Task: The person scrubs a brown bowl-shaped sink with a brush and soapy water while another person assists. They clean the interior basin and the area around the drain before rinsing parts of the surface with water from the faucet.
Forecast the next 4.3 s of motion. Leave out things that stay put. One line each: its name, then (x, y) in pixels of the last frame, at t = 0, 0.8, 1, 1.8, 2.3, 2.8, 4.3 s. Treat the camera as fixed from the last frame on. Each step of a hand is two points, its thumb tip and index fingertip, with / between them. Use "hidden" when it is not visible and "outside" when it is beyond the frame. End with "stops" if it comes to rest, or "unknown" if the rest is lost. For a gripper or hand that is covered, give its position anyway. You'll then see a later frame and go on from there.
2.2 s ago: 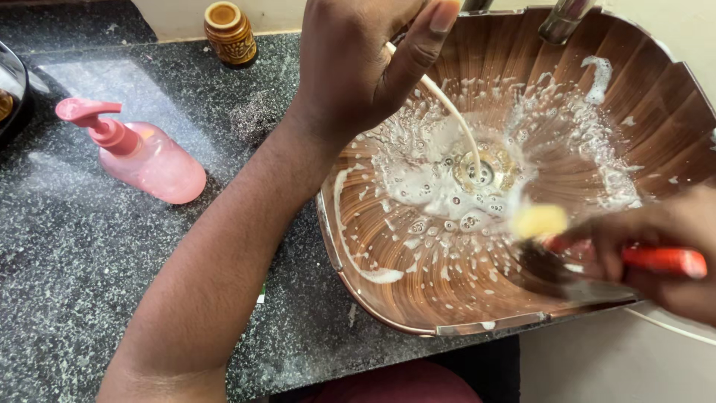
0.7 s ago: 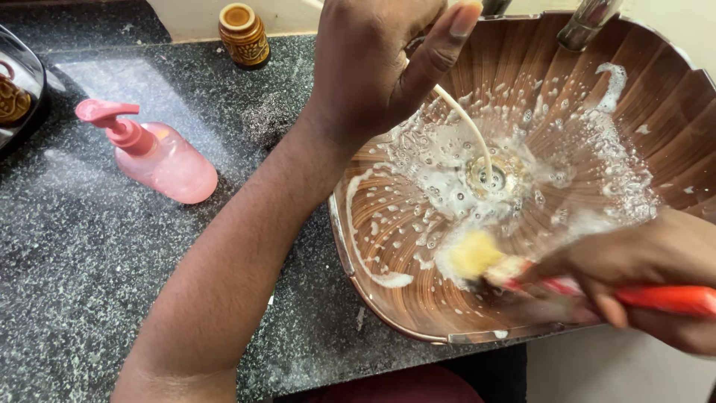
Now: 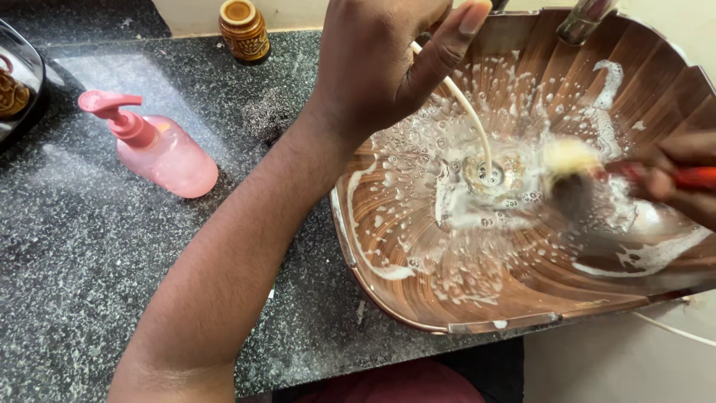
red-handled paintbrush: (632, 171) (597, 200) (505, 161) (605, 82) (601, 98) (600, 104) (613, 113)
pink soap pump bottle: (158, 150) (158, 150) (158, 150) (158, 150) (166, 142) (224, 154) (289, 172)
orange and green toothpaste tube: hidden (265, 229) (265, 229) (265, 229) (265, 229) (271, 232) (305, 269)
left hand: (458, 24)/(437, 40) (146, 212)/(205, 194) outside/(58, 199) (167, 168)/(76, 133) (194, 159)/(118, 124) (257, 169)/(193, 140) (239, 115)/(295, 151)
right hand: (570, 194)/(555, 186) (581, 218)/(606, 210) (520, 181)/(531, 191) (615, 89)/(613, 78) (594, 105)/(601, 111) (595, 105)/(616, 103) (591, 115)/(616, 106)

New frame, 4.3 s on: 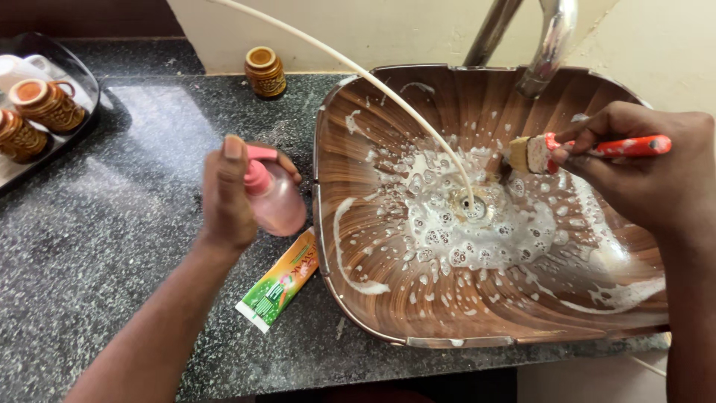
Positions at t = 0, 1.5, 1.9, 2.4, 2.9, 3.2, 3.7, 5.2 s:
red-handled paintbrush: (582, 150) (628, 130) (665, 109) (668, 109) (666, 112) (656, 115) (622, 211) (663, 160)
pink soap pump bottle: (270, 193) (320, 116) (357, 78) (372, 81) (373, 81) (378, 82) (246, 127) (223, 174)
left hand: (230, 144)/(288, 173) (298, 14)/(314, 94) outside/(341, 42) outside/(381, 21) outside/(365, 46) outside/(375, 32) (183, 18)/(254, 84) (469, 153)/(457, 137)
right hand: (562, 151)/(584, 143) (608, 120)/(628, 121) (655, 102)/(670, 105) (661, 98)/(674, 102) (656, 98)/(674, 97) (647, 97)/(666, 104) (627, 215)/(622, 206) (658, 157)/(655, 146)

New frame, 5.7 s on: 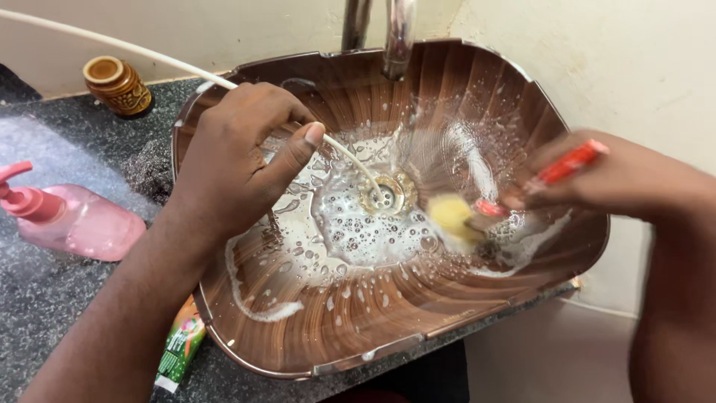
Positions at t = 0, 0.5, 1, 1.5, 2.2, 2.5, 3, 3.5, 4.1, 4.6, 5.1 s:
red-handled paintbrush: (515, 194) (545, 112) (511, 161) (493, 167) (433, 252) (392, 236) (487, 128) (469, 156) (369, 188) (433, 137) (380, 224)
left hand: (319, 133)/(305, 129) (330, 145)/(301, 138) (328, 142)/(305, 132) (326, 145)/(305, 137) (319, 146)/(298, 137) (312, 145)/(291, 135) (322, 147)/(303, 137) (319, 140)/(300, 131) (319, 138)/(301, 135) (313, 135)/(295, 134) (312, 136)/(292, 134)
right hand: (528, 200)/(534, 199) (532, 114)/(530, 107) (494, 164)/(497, 153) (473, 195)/(472, 180) (422, 259)/(411, 237) (391, 258)/(383, 246) (465, 148)/(459, 140) (470, 156)/(466, 146) (360, 203)/(345, 190) (432, 151)/(419, 138) (392, 238)/(383, 238)

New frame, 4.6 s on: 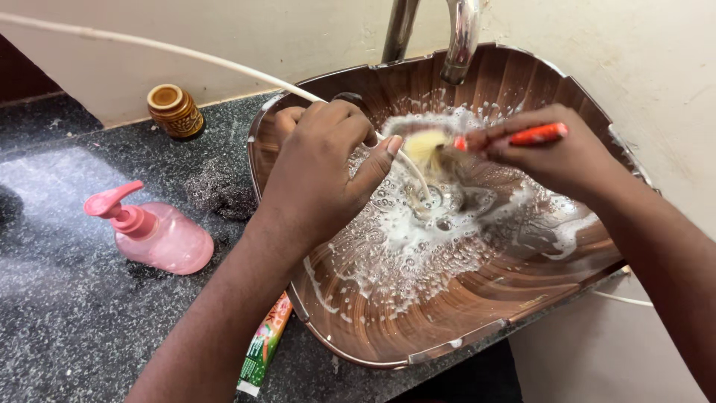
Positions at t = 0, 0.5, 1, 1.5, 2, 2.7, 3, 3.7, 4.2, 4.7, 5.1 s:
red-handled paintbrush: (487, 140) (441, 225) (517, 156) (467, 236) (510, 152) (463, 204) (501, 138) (456, 163) (476, 108) (518, 200) (556, 202)
left hand: (394, 145)/(369, 145) (392, 145)/(366, 146) (396, 146)/(370, 144) (398, 146)/(372, 144) (400, 145)/(374, 141) (397, 144)/(372, 142) (404, 142)/(377, 142) (409, 144)/(379, 147) (400, 136)/(373, 160) (407, 143)/(367, 163) (404, 144)/(369, 163)
right hand: (487, 153)/(472, 141) (455, 238)/(444, 239) (511, 172)/(499, 157) (474, 244)/(464, 242) (503, 176)/(498, 167) (470, 228)/(461, 221) (496, 169)/(487, 162) (459, 183)/(455, 187) (471, 129)/(479, 130) (523, 216)/(535, 211) (519, 193)/(524, 193)

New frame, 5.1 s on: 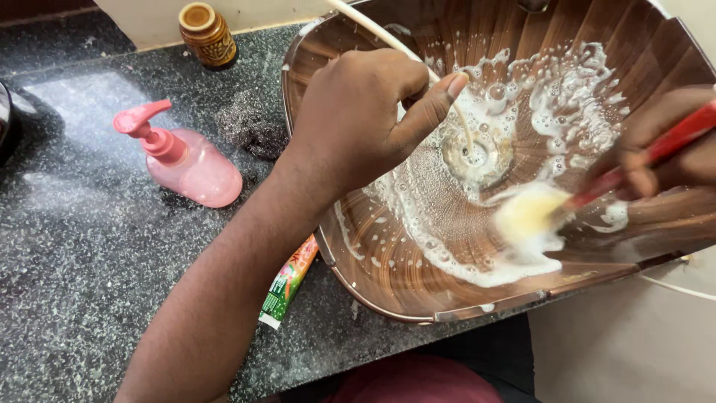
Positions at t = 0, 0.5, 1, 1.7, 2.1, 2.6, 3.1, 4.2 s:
red-handled paintbrush: (615, 177) (533, 92) (511, 159) (465, 144) (453, 154) (415, 126) (388, 117) (426, 121)
left hand: (458, 84)/(410, 108) (458, 87)/(405, 108) (455, 88)/(402, 112) (455, 68)/(409, 104) (443, 37)/(402, 100) outside/(327, 35) outside/(337, 41) outside/(325, 51)
right hand: (572, 164)/(579, 164) (531, 109)/(543, 119) (512, 179)/(527, 188) (451, 143)/(444, 143) (432, 171)/(430, 166) (398, 143)/(395, 132) (375, 122)/(369, 97) (409, 130)/(407, 138)

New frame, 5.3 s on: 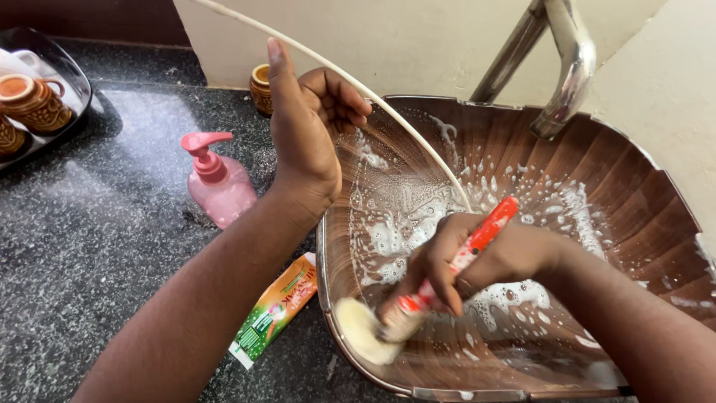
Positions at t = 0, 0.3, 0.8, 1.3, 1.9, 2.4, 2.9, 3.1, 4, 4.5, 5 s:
red-handled paintbrush: (436, 285) (443, 238) (470, 216) (587, 240) (561, 290) (637, 304) (555, 160) (458, 166) (700, 233) (502, 309) (607, 223)
left hand: (268, 53)/(353, 103) (277, 45)/(357, 105) (287, 49)/(360, 112) (291, 49)/(359, 117) (299, 39)/(368, 114) (305, 35)/(365, 109) (305, 38)/(366, 112) (305, 40)/(366, 115) (310, 34)/(369, 112) (318, 38)/(374, 113) (325, 44)/(379, 116)
right hand: (459, 305)/(465, 311) (428, 244)/(429, 258) (461, 231)/(458, 240) (575, 250)/(585, 251) (539, 296)/(543, 301) (638, 316)/(643, 312) (537, 156)/(536, 159) (451, 179)/(444, 181) (689, 258)/(685, 244) (487, 324)/(489, 325) (584, 233)/(594, 242)

